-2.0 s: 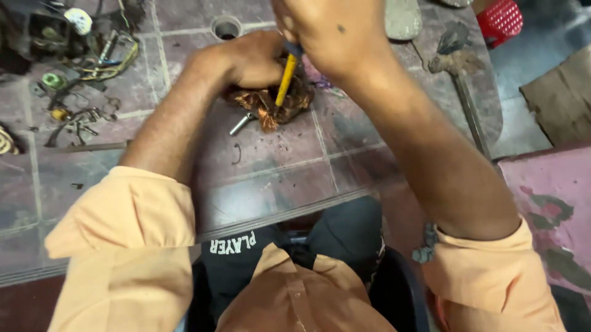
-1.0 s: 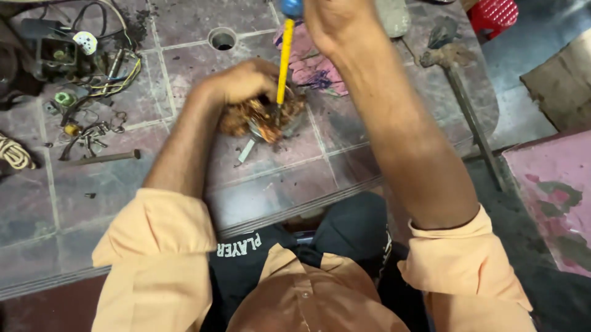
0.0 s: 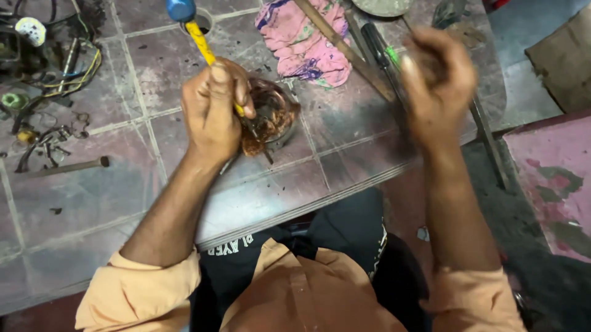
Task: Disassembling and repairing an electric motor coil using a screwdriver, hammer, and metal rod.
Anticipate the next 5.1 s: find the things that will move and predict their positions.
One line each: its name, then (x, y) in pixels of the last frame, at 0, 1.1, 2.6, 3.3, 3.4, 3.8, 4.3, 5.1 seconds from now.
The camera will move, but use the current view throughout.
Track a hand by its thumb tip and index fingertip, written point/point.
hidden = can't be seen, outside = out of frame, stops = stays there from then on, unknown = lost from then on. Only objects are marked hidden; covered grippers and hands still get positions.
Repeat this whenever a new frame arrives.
screwdriver with blue handle and yellow shaft: (214, 66) (198, 65) (152, 44) (139, 42) (146, 44) (161, 45) (172, 46) (145, 39)
long flat rusty saw blade: (340, 44) (336, 39) (192, 69) (186, 64) (187, 59) (181, 66) (176, 65) (216, 66)
left hand: (214, 72)/(240, 100) (195, 66)/(225, 90) (141, 19)/(143, 21) (115, 19)/(134, 28) (125, 16)/(147, 27) (132, 14)/(153, 29) (136, 7)/(155, 21) (144, 49)/(143, 35)
right hand: (407, 60)/(420, 34) (376, 79)/(378, 70) (251, 124)/(226, 79) (265, 116)/(242, 85) (266, 116)/(239, 86) (274, 123)/(238, 89) (274, 122)/(241, 89) (300, 135)/(286, 100)

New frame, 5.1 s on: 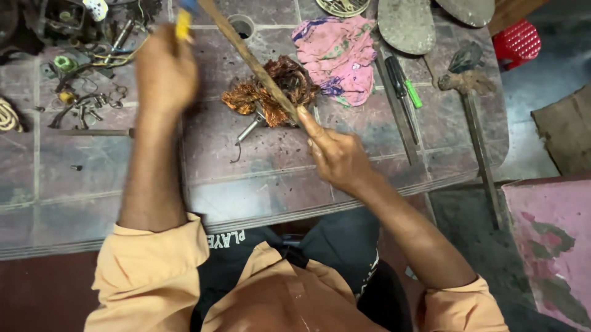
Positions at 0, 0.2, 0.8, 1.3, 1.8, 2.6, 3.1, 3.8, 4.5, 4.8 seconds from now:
screwdriver with blue handle and yellow shaft: (182, 35) (210, 70) (206, 82) stops
motor stator with copper windings: (275, 91) (275, 91) (290, 89) (290, 85) (285, 85) (277, 79) (276, 80) (307, 96) (312, 90) (311, 92)
long flat rusty saw blade: (251, 61) (249, 63) (246, 65) (262, 60) (262, 63) (276, 83) (273, 84) (321, 38) (314, 43) (317, 46)
left hand: (180, 43)/(180, 31) (206, 77)/(205, 55) (255, 121)/(247, 99) (261, 114)/(235, 94) (262, 115)/(237, 85) (255, 100)/(233, 77) (249, 99)/(231, 80) (293, 137)/(293, 100) (274, 114)/(266, 112) (266, 114)/(254, 106)
right hand: (309, 141)/(302, 106) (310, 141)/(300, 108) (311, 141)/(287, 108) (318, 146)/(293, 104) (317, 151)/(299, 108) (335, 171)/(320, 138) (339, 169)/(320, 138) (302, 81)/(317, 64) (303, 81)/(301, 70) (304, 80)/(303, 69)

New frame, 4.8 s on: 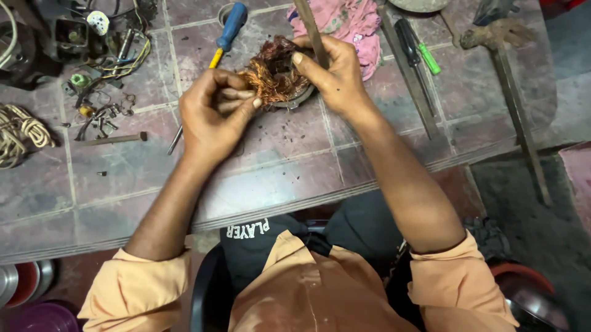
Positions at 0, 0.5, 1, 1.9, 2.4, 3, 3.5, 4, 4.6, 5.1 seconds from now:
motor stator with copper windings: (278, 76) (282, 75) (288, 72) (285, 75) (282, 77) (274, 73) (270, 73) (268, 74) (264, 75) (273, 81)
long flat rusty saw blade: (307, 18) (309, 17) (308, 16) (278, 51) (247, 56) (238, 54) (309, 44) (261, 54) (298, 44) (294, 30)
left hand: (256, 102)/(241, 95) (285, 110)/(278, 93) (270, 94)/(269, 86) (282, 112)/(278, 104) (277, 110)/(273, 102) (259, 96)/(252, 87) (264, 102)/(257, 96) (268, 109)/(263, 105) (269, 114)/(266, 103) (294, 129)/(280, 127)
right hand: (297, 59)/(296, 47) (296, 58)/(295, 47) (296, 57)/(295, 45) (310, 115)/(308, 97) (298, 116)/(284, 79) (312, 138)/(287, 104) (332, 103)/(329, 103) (308, 112)/(304, 105) (294, 101)/(310, 85) (288, 74)/(297, 59)

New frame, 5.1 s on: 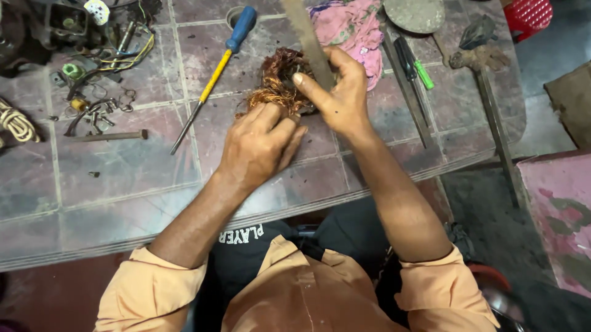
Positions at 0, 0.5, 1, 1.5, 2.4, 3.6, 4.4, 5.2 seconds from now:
long flat rusty saw blade: (307, 35) (294, 33) (285, 35) (283, 40) (282, 44) (279, 45) (268, 42) (293, 39)
left hand: (304, 132)/(291, 129) (304, 135)/(290, 127) (282, 101)/(276, 79) (260, 87)/(263, 83) (281, 118)/(278, 106) (276, 113)/(268, 109) (276, 110)/(270, 96) (291, 111)/(305, 85)
right hand: (298, 77)/(307, 63) (293, 74)/(301, 62) (293, 72)/(301, 55) (295, 79)/(305, 66) (298, 82)/(305, 70) (295, 82)/(304, 70) (289, 84)/(298, 71) (299, 79)/(297, 70)

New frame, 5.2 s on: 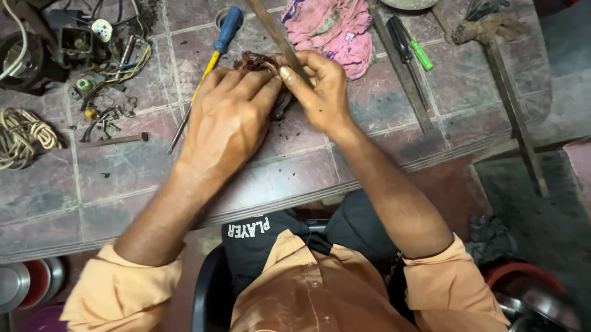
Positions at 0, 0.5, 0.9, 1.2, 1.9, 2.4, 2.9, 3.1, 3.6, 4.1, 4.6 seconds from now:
motor stator with copper windings: (260, 83) (259, 79) (261, 86) (261, 85) (253, 85) (242, 83) (247, 76) (249, 70) (252, 61) (268, 63) (252, 72)
long flat rusty saw blade: (275, 33) (272, 36) (275, 27) (273, 26) (270, 40) (281, 28) (272, 25) (267, 28) (279, 24) (278, 47) (260, 50)
left hand: (265, 105)/(276, 77) (261, 105)/(269, 87) (267, 95)/(258, 78) (276, 145)/(265, 77) (255, 88)/(236, 77) (236, 112)/(221, 55) (243, 137)/(171, 60) (247, 135)/(222, 114) (229, 40)/(211, 24) (253, 35)/(263, 27) (247, 32)/(219, 16)
right hand: (285, 72)/(284, 64) (285, 73)/(284, 63) (285, 68)/(281, 60) (284, 68)/(280, 61) (275, 77)/(281, 68) (286, 71)/(287, 60) (277, 77)/(284, 55) (274, 73)/(284, 49) (282, 84)/(291, 82) (299, 114)/(305, 72) (289, 100)/(281, 57)

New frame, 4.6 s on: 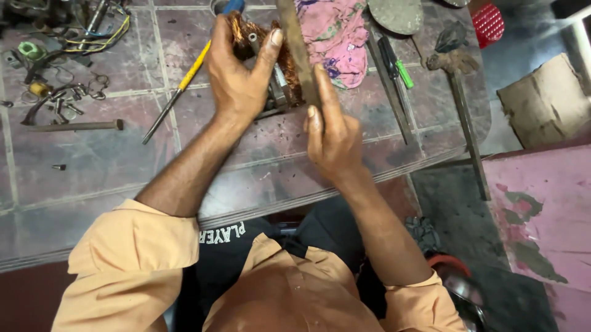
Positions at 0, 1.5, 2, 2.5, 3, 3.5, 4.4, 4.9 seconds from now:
motor stator with copper windings: (270, 72) (256, 56) (269, 74) (260, 71) (207, 34) (258, 64) (273, 69) (248, 53)
long flat rusty saw blade: (299, 53) (274, 51) (314, 58) (263, 25) (223, 8) (300, 75) (286, 31) (261, 15)
left hand: (278, 32)/(241, 7) outside/(223, 3) (259, 33)/(241, 34) (268, 37)/(239, 31) outside (243, 7)/(229, 24) (283, 31)/(255, 30) outside
right hand: (315, 105)/(323, 65) (315, 146)/(305, 101) (323, 126)/(339, 87) (285, 97)/(288, 47) (268, 96)/(251, 37) (324, 145)/(329, 111) (297, 93)/(308, 47) (289, 86)/(280, 24)

